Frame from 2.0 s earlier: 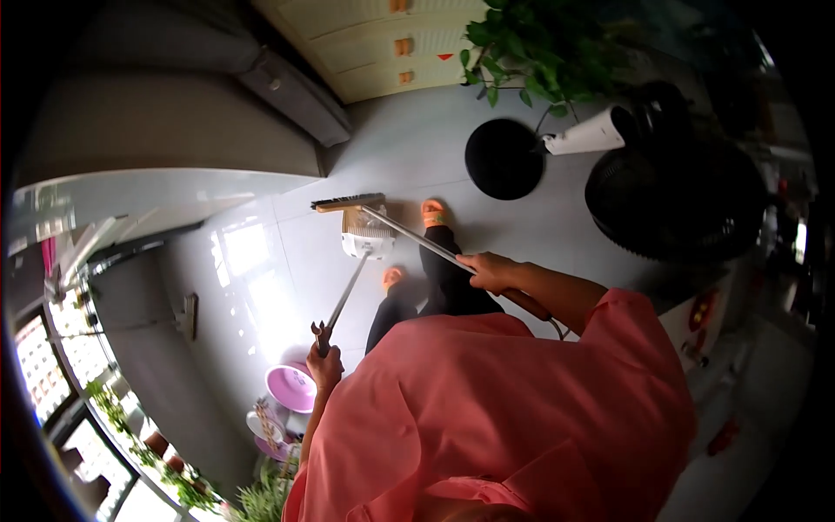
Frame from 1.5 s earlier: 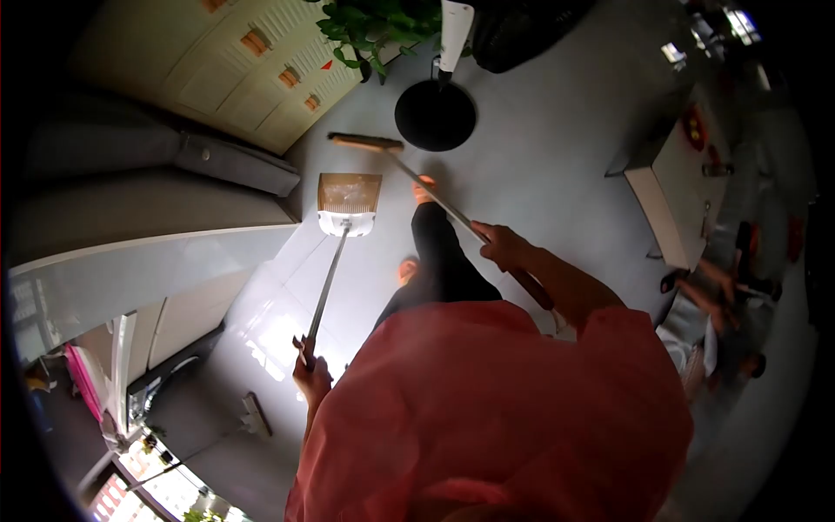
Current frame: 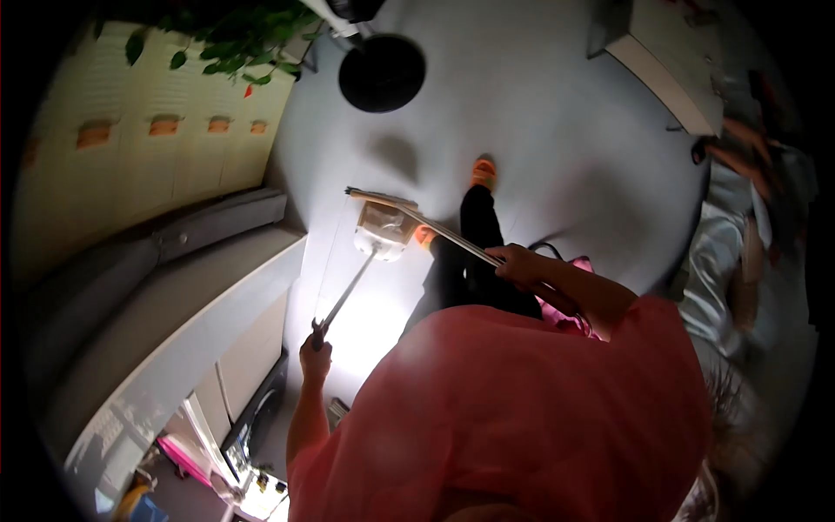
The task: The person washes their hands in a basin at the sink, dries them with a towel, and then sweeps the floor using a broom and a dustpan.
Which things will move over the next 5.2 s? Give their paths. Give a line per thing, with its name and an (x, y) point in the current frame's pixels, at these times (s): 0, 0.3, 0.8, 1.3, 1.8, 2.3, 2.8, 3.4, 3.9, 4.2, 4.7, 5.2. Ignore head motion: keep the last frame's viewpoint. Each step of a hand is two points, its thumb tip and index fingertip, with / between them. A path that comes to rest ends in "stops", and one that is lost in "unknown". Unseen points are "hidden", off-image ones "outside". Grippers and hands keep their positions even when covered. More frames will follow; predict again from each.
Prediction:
broom with metal handle: (437, 228) (483, 198) (590, 236) (575, 229) (543, 229) (540, 217) (651, 270) (639, 224) (681, 214) (694, 187) (667, 143) (675, 129)
long-handled dustpan: (377, 247) (387, 241) (420, 186) (477, 147) (491, 145) (493, 155) (601, 146) (648, 157) (648, 144) (647, 122) (637, 100) (640, 85)
left hand: (327, 345)/(326, 332) (324, 338)/(324, 324) (324, 270)/(323, 269) (369, 177)/(363, 173) (403, 123)/(398, 120) (409, 120)/(406, 116) (539, 94)/(535, 93) (625, 103)/(618, 99) (617, 94)/(612, 92) (615, 79)/(609, 78) (601, 56)/(596, 57) (613, 60)/(606, 57)
right hand: (498, 274)/(484, 253) (530, 269)/(524, 248) (580, 261)/(578, 264) (563, 259)/(563, 261) (514, 269)/(519, 262) (520, 301)/(528, 280) (628, 282)/(628, 280) (629, 261)/(628, 253) (672, 247)/(670, 243) (683, 193)/(681, 194) (662, 184)/(662, 174) (664, 153)/(668, 150)

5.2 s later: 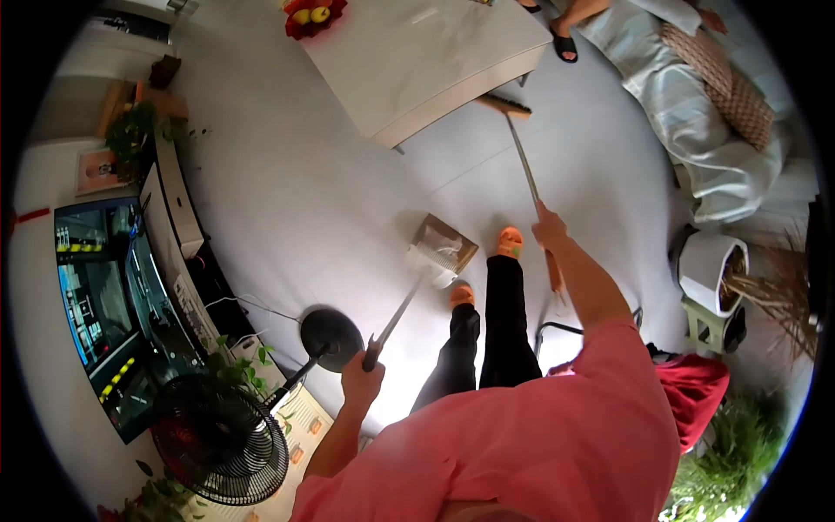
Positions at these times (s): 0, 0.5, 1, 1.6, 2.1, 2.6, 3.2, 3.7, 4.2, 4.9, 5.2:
broom with metal handle: (523, 159) (468, 158) (524, 197) (489, 259) (480, 205) (432, 317) (342, 243) (320, 148) (309, 154) (225, 180) (169, 151)
long-handled dustpan: (429, 265) (429, 244) (427, 257) (424, 272) (405, 303) (379, 337) (322, 327) (263, 217) (255, 190) (203, 190) (161, 162)
left hand: (378, 363)/(373, 362) (374, 358)/(369, 361) (375, 358)/(370, 358) (377, 364)/(372, 362) (362, 407)/(360, 403) (352, 414)/(349, 408) (318, 404)/(314, 393) (245, 296)/(246, 295) (229, 259)/(232, 261) (188, 257)/(192, 259) (159, 229)/(162, 232)
right hand: (538, 225)/(541, 201) (525, 213)/(512, 189) (608, 259)/(591, 233) (563, 308)/(549, 286) (516, 258)/(510, 242) (496, 343)/(477, 327) (399, 282)/(389, 253) (343, 181)/(344, 174) (345, 179)/(347, 166) (244, 198)/(251, 185) (182, 176)/(191, 159)

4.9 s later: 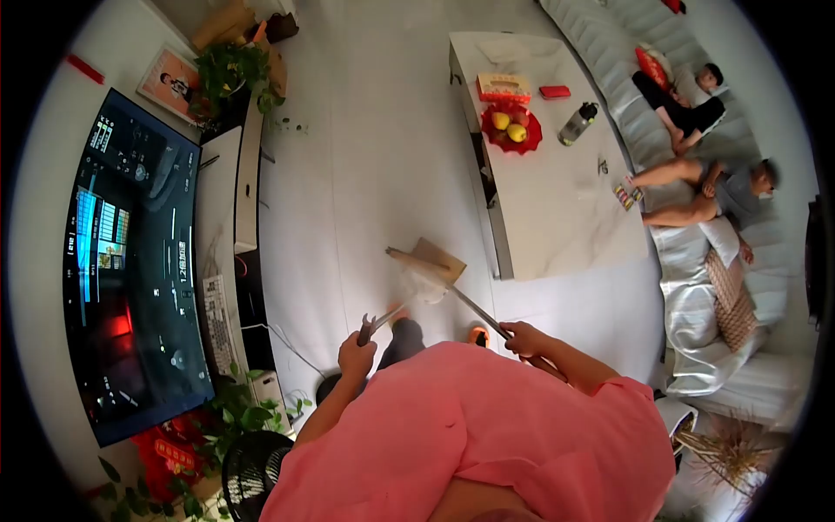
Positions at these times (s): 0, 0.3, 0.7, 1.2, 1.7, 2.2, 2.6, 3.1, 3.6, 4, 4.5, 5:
broom with metal handle: (465, 299) (405, 214) (381, 105) (374, 33) outside outside outside outside outside outside outside outside
long-handled dustpan: (420, 283) (365, 204) (344, 105) (362, 13) outside outside outside outside outside outside outside outside
left hand: (371, 344)/(366, 343) (326, 282)/(323, 284) (309, 169)/(307, 172) (327, 49)/(324, 52) outside outside outside outside outside outside outside outside
right hand: (510, 345)/(498, 325) (463, 290)/(457, 264) (430, 163)/(428, 146) (414, 54)/(407, 48) outside outside outside outside outside outside outside outside

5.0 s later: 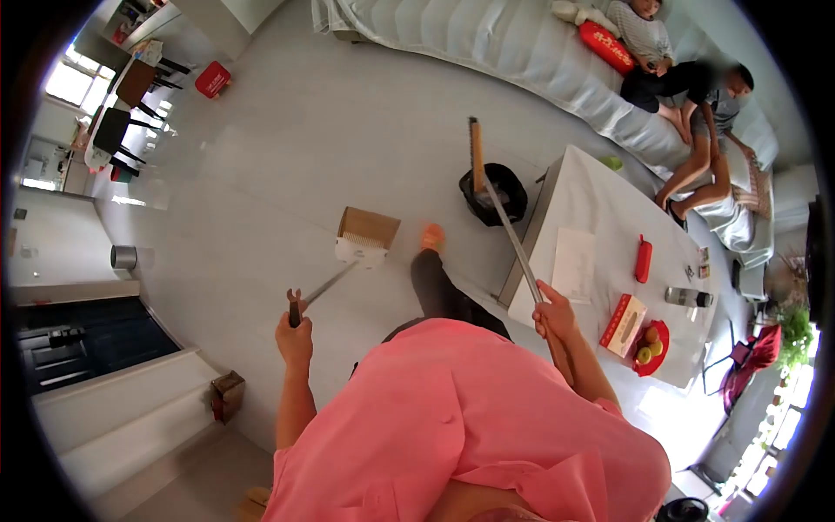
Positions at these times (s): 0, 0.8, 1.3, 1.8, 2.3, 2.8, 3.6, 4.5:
broom with metal handle: (501, 213) (482, 164) (405, 139) (359, 99) (344, 82) (357, 99) (343, 92) (378, 73)
long-handled dustpan: (360, 252) (358, 112) (337, 80) (321, 73) (309, 68) (317, 69) (316, 67) (252, 112)
left hand: (304, 319)/(301, 324) (284, 129)/(279, 133) (284, 79)/(280, 81) (274, 77)/(273, 78) (271, 79)/(272, 79) (273, 83)/(274, 82) (270, 81)/(270, 80) (200, 150)/(196, 153)
right hand: (539, 307)/(538, 281) (480, 208)/(482, 205) (388, 163)/(396, 166) (346, 118)/(346, 120) (344, 107)/(351, 106) (348, 123)/(358, 121) (358, 110)/(364, 111) (372, 84)/(375, 86)

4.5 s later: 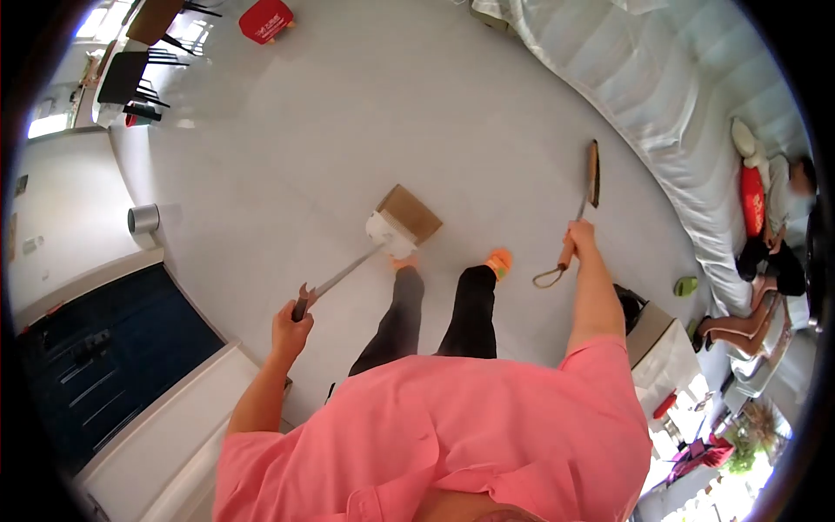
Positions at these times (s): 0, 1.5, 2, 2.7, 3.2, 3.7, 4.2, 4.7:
broom with metal handle: (582, 209) (496, 238) (669, 209) (630, 134) (515, 48) (423, 4) outside outside
long-handled dustpan: (390, 235) (359, 220) (490, 85) (479, 13) outside (326, 3) outside outside
left hand: (306, 314)/(298, 318) (282, 267)/(287, 257) (379, 110)/(374, 104) (371, 17)/(367, 19) (282, 24)/(285, 25) (254, 50)/(248, 55) (263, 42)/(257, 47) (271, 24)/(268, 30)
right hand: (570, 227)/(570, 225) (501, 337)/(508, 314) (647, 217)/(645, 219) (598, 143)/(600, 148) (487, 66)/(490, 74) (426, 25)/(427, 29) (429, 11)/(433, 14) (462, 2)/(461, 5)

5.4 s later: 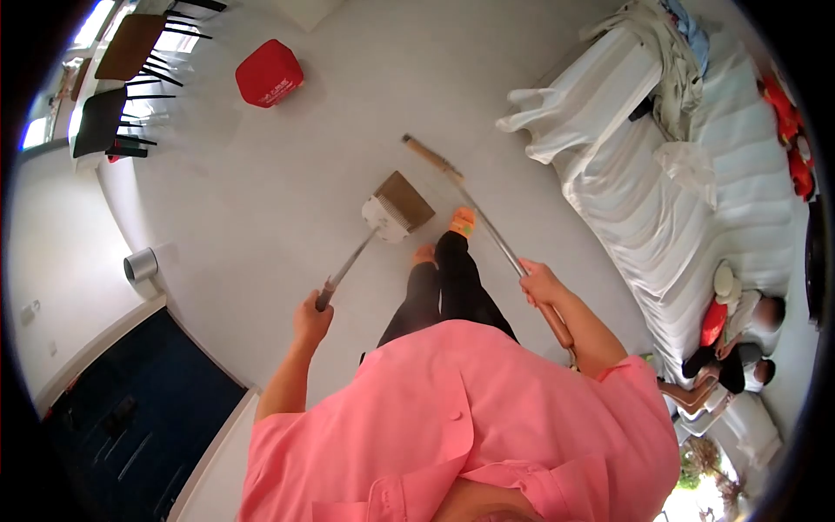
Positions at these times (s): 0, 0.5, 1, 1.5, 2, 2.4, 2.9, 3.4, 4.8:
broom with metal handle: (480, 215) (458, 261) (514, 292) (425, 284) (425, 193) (522, 31) (565, 1) outside hidden
long-handled dustpan: (385, 219) (383, 239) (371, 260) (357, 264) (366, 169) (409, 25) outside outside hidden
left hand: (327, 306)/(319, 302) (313, 316)/(310, 312) (302, 315)/(297, 311) (302, 315)/(298, 310) (311, 248)/(305, 248) (310, 80)/(313, 79) outside outside unknown
right hand: (520, 281)/(514, 271) (493, 311)/(486, 300) (510, 326)/(511, 326) (458, 318)/(458, 318) (499, 240)/(489, 235) (565, 87)/(555, 85) (575, 20)/(576, 19) outside unknown

